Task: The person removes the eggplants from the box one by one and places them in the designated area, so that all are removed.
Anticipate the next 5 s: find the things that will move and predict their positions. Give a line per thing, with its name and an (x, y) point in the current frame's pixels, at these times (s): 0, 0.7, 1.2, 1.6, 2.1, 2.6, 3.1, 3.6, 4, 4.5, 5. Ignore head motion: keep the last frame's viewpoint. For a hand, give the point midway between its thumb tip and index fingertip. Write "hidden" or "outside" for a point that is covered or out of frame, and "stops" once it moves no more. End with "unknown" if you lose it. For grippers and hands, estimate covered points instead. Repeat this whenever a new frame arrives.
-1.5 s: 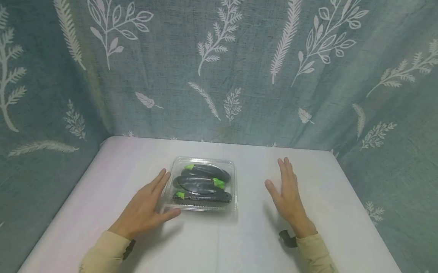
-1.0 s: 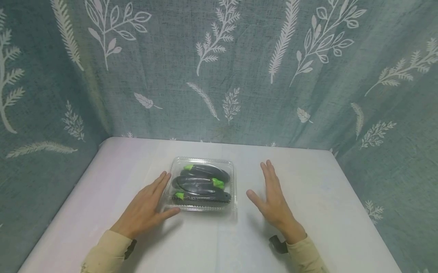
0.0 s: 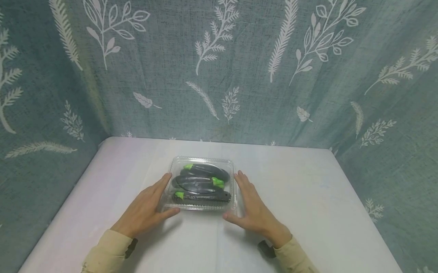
clear plastic clamshell box lid: (201, 184) (200, 183) (201, 183) (202, 182) (202, 180) (202, 179) (202, 178) (202, 177) (202, 176) (201, 170) (203, 162)
left hand: (169, 191) (169, 190) (170, 190) (170, 188) (172, 186) (173, 185) (172, 184) (171, 183) (171, 183) (168, 178) (163, 169)
right hand: (224, 194) (219, 194) (220, 193) (219, 192) (220, 190) (220, 190) (220, 189) (220, 189) (222, 188) (227, 180) (233, 172)

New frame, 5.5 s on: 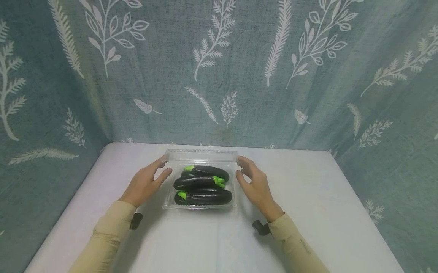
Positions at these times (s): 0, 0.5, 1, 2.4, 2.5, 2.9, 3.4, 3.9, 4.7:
clear plastic clamshell box lid: (203, 156) (203, 148) (204, 141) (209, 133) stops
left hand: (164, 162) (166, 156) (168, 152) (175, 144) (175, 144) (173, 144) (163, 153) (157, 166) (175, 185)
right hand: (232, 164) (231, 155) (231, 151) (233, 146) (232, 147) (234, 149) (248, 153) (255, 154) (233, 159)

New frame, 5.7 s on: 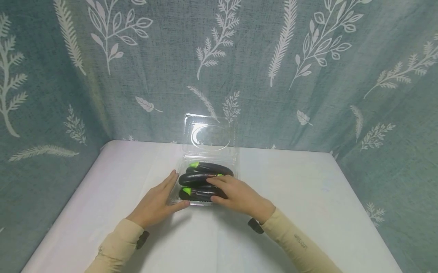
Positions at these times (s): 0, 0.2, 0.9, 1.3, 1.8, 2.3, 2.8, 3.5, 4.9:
dark purple eggplant with green stem: (207, 193) (207, 193) (208, 194) (208, 193) (216, 180) (238, 166) (256, 163) (269, 165) (269, 168)
right hand: (204, 189) (204, 190) (204, 193) (205, 192) (214, 180) (234, 167) (250, 163) (264, 164) (264, 168)

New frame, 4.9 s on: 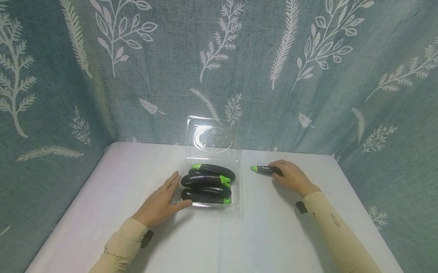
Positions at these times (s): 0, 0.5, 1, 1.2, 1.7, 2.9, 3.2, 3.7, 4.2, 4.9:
right hand: (265, 169) (265, 169) (265, 168) (264, 166) (255, 158) (204, 160) (195, 168) (190, 176) (190, 176) (191, 179)

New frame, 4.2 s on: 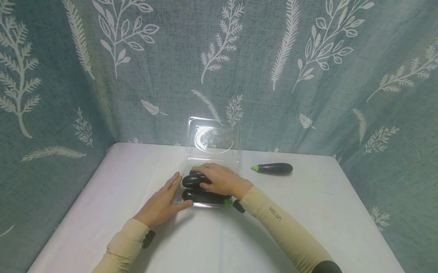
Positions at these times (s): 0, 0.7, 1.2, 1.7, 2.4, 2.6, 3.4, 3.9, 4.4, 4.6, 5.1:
dark purple eggplant with green stem: (204, 181) (204, 181) (205, 181) (206, 179) (210, 169) (213, 166) (232, 159) (244, 159) (262, 160) (266, 160) (273, 167)
right hand: (191, 177) (192, 180) (193, 180) (193, 177) (198, 168) (201, 165) (221, 159) (233, 159) (249, 159) (254, 160) (261, 167)

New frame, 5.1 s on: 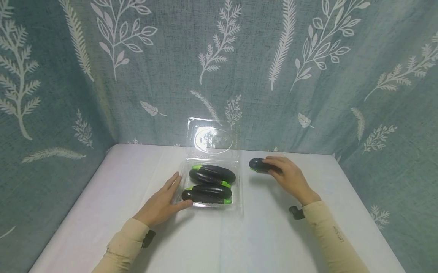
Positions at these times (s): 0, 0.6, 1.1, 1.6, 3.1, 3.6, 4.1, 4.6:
dark purple eggplant with green stem: (272, 167) (275, 175) (275, 178) stops
right hand: (260, 167) (263, 176) (264, 177) (266, 177) (267, 176) (267, 175) (266, 173) (257, 165)

